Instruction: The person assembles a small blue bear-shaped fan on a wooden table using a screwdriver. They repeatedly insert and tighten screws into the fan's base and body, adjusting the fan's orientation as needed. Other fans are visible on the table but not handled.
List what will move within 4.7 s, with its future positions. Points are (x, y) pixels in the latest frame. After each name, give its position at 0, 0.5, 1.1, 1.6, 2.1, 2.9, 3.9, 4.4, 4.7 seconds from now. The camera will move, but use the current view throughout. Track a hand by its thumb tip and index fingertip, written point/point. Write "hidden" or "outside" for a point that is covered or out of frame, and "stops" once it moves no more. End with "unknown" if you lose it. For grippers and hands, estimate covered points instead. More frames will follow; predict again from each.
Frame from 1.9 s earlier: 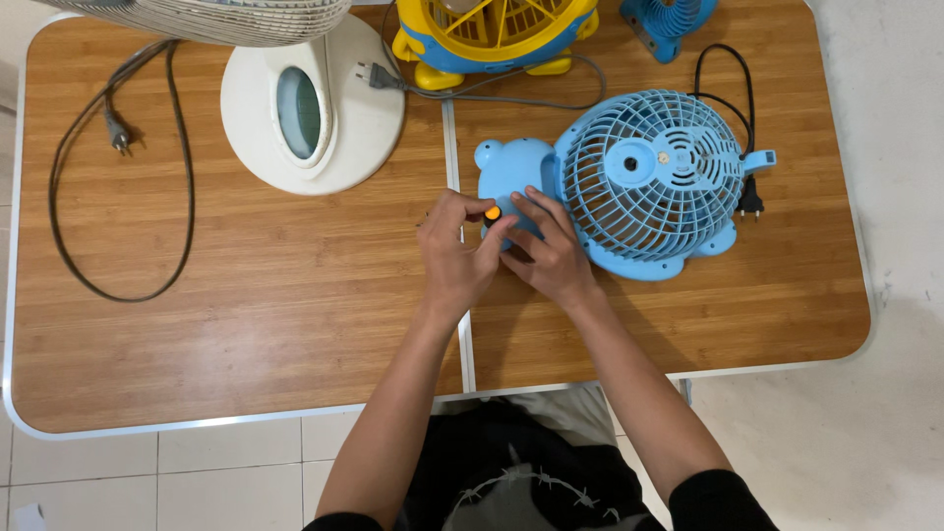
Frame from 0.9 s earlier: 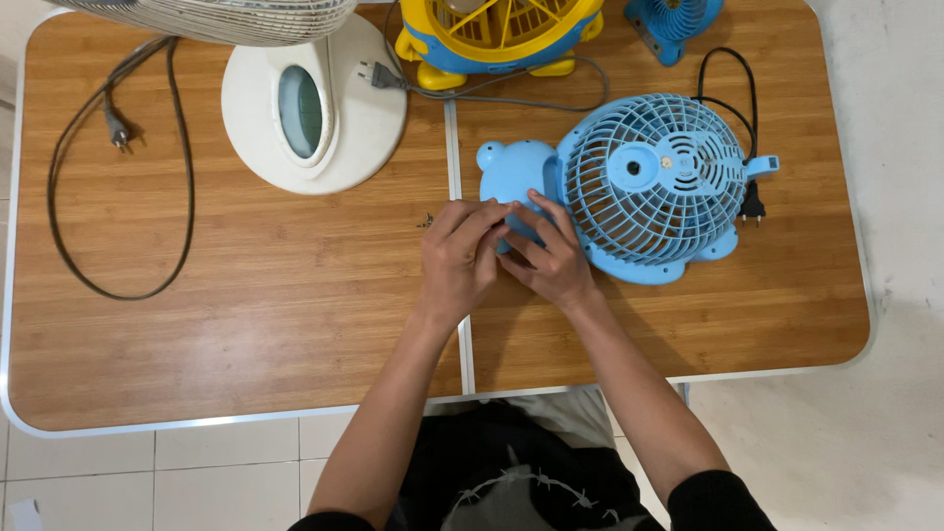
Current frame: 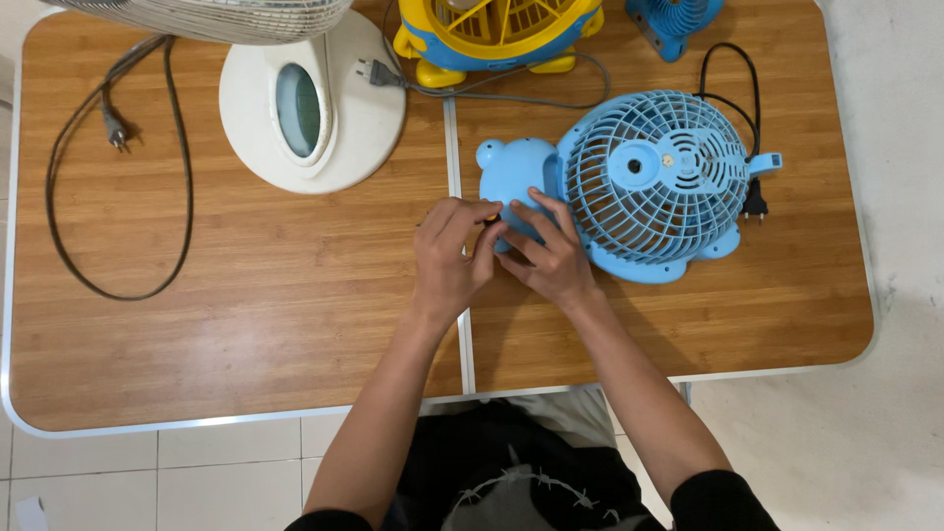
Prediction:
orange and black screwdriver: (491, 220) (492, 215) (506, 220) (503, 213) (506, 216) (499, 216) (393, 224) stops
left hand: (501, 222)/(497, 206) (517, 215)/(495, 198) (516, 224)/(507, 210) (520, 214)/(506, 200) (518, 222)/(510, 202) (509, 219)/(504, 194) (396, 220)/(367, 195) stops
right hand: (499, 251)/(502, 229) (502, 247)/(507, 228) (496, 248)/(505, 233) (499, 240)/(504, 224) (498, 247)/(508, 233) (497, 252)/(509, 235) (439, 225)/(433, 209) (440, 220)/(431, 207) (432, 215)/(437, 208)

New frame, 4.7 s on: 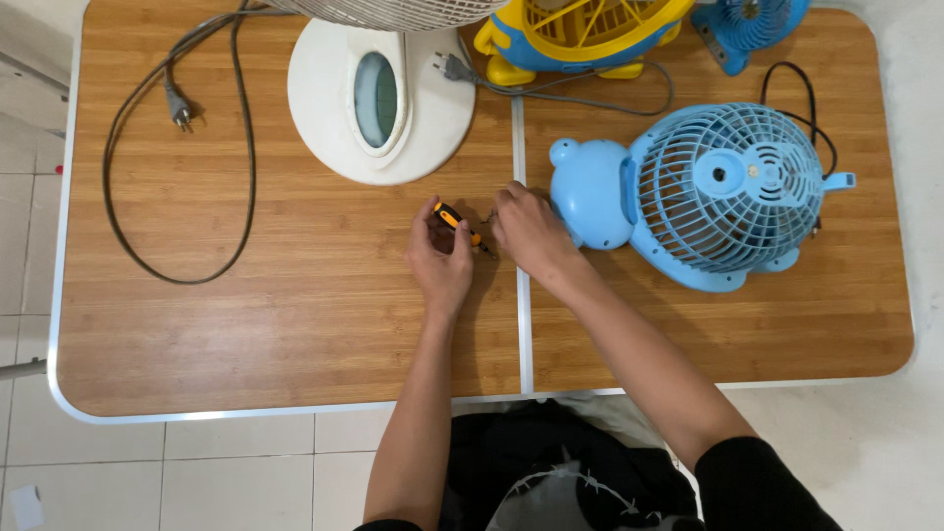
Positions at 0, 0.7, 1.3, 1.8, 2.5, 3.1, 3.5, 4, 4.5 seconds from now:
orange and black screwdriver: (460, 226) (529, 219) (577, 217) (611, 218) (627, 230) (634, 219) stops
left hand: (463, 223)/(439, 197) (533, 218)/(508, 187) (583, 219)/(563, 181) (619, 226)/(612, 192) (623, 240)/(638, 212) (621, 240)/(642, 200) (623, 233)/(633, 208) (637, 233)/(625, 208) (631, 244)/(631, 210)
right hand: (499, 218)/(503, 211) (611, 247)/(615, 242) (607, 245)/(611, 244) (605, 247)/(610, 243) (603, 248)/(611, 245) (680, 220)/(685, 205) (654, 218)/(640, 208) (633, 230)/(650, 209) (638, 235)/(651, 216)

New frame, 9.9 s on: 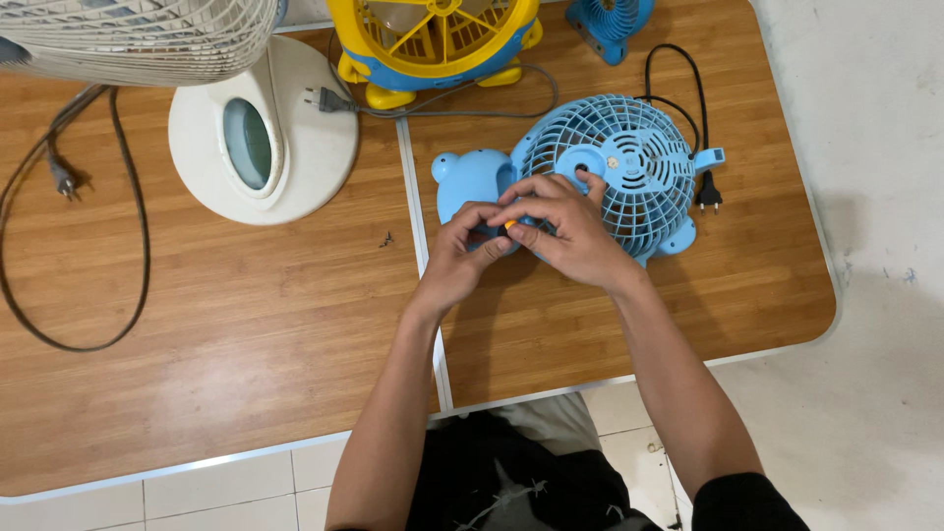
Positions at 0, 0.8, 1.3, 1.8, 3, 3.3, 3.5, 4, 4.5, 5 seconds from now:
right hand: (503, 235)/(499, 226) (504, 239)/(491, 230) (497, 247)/(521, 233) (508, 238)/(495, 231) (504, 251)/(505, 238) (501, 254)/(512, 234) (501, 256)/(511, 232) (503, 246)/(515, 236) (505, 248)/(499, 230) (511, 238)/(502, 230)

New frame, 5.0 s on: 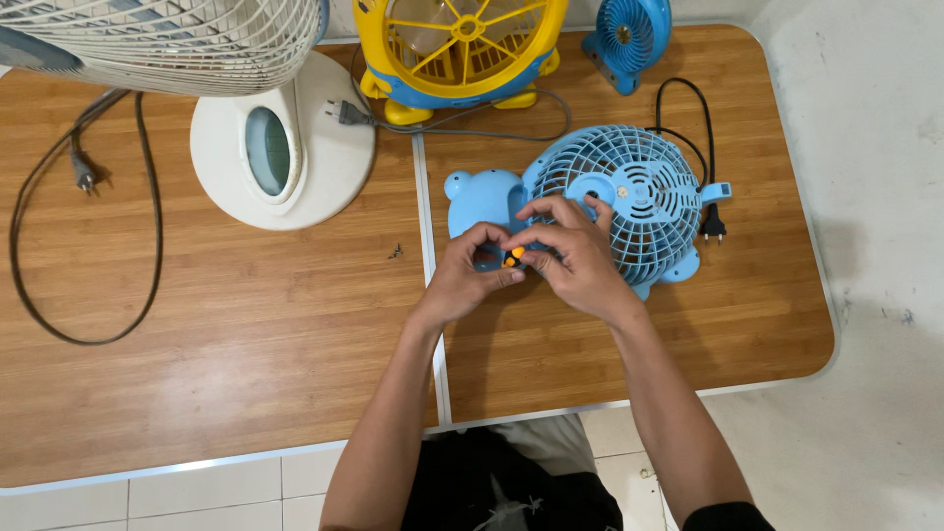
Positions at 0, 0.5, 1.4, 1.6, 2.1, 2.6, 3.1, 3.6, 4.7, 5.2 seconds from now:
orange and black screwdriver: (515, 257) (514, 263) (516, 255) (516, 258) (516, 259) (516, 258) (518, 255) (518, 254) (441, 226) (449, 258)
left hand: (527, 277)/(515, 250) (528, 279)/(511, 254) (531, 269)/(519, 243) (530, 274)/(519, 246) (529, 274)/(522, 250) (530, 276)/(521, 255) (523, 275)/(528, 249) (524, 273)/(526, 249) (457, 242)/(450, 228) (458, 270)/(448, 257)
right hand: (518, 258)/(510, 250) (516, 261)/(510, 256) (516, 256)/(518, 251) (515, 261)/(517, 256) (515, 265)/(523, 254) (513, 276)/(510, 255) (507, 276)/(524, 256) (517, 257)/(510, 250) (495, 274)/(507, 235) (484, 289)/(491, 242)

